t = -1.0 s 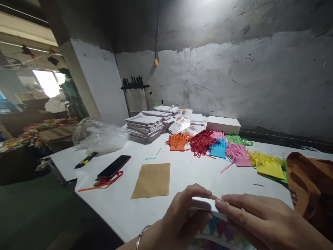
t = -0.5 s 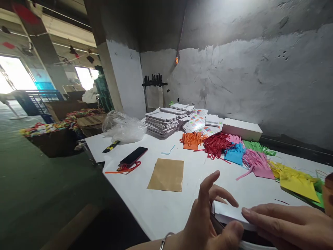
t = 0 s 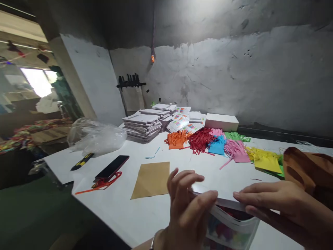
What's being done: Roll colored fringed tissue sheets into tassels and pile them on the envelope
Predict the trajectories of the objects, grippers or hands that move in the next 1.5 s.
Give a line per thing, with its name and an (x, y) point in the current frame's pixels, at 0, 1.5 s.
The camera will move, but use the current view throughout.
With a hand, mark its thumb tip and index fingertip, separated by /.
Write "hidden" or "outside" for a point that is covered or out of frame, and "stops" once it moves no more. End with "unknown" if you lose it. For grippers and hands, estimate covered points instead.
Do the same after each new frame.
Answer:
left hand: (211, 203)/(217, 198) (251, 221)/(260, 236)
right hand: (247, 211)/(230, 205) (257, 222)/(234, 216)

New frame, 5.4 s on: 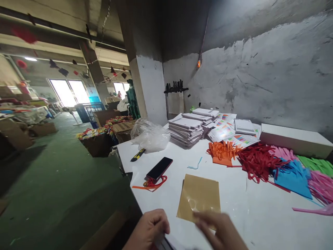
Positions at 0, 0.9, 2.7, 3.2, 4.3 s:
plastic-wrapped tassel packet with printed card: (164, 243) (185, 205) outside outside outside
left hand: (169, 218)/(166, 237) (200, 186)/(197, 190) outside (332, 246)/(329, 244) outside
right hand: (197, 221)/(194, 214) (207, 184)/(203, 185) unknown

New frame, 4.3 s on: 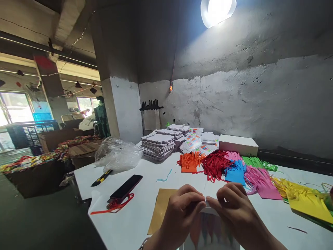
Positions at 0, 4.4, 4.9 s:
stack of yellow fringed tissue: (304, 199) (290, 179) (277, 179)
left hand: (205, 202)/(208, 203) (284, 194)/(283, 189) (290, 212)/(286, 210)

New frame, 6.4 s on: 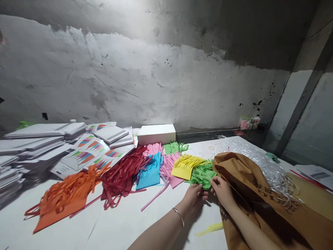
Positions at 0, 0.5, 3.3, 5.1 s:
green fringed tissue sheet: (204, 180) (203, 180) hidden outside
left hand: (202, 183)/(204, 184) (204, 183)/(206, 185) (219, 183)/(218, 171) unknown
right hand: (208, 180)/(209, 182) (204, 190)/(206, 190) unknown

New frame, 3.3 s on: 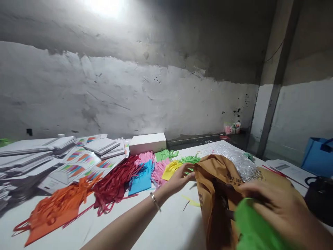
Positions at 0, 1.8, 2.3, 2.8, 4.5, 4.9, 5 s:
left hand: (196, 176)/(197, 168) outside outside outside outside outside outside

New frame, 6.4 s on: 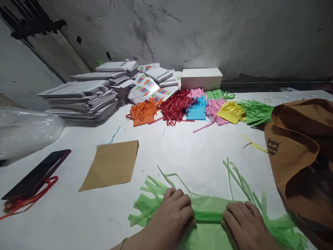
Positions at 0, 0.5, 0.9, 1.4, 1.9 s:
green fringed tissue sheet: (208, 217) (204, 218) (204, 217) (213, 216) (217, 218)
left hand: (193, 214)/(191, 222) (192, 206)/(192, 212) (195, 212)/(198, 220) (198, 208)/(197, 214) (207, 213)/(200, 220)
right hand: (229, 220)/(222, 221) (228, 224)/(213, 216) (216, 222)/(210, 225) (234, 210)/(230, 212) (234, 211)/(224, 217)

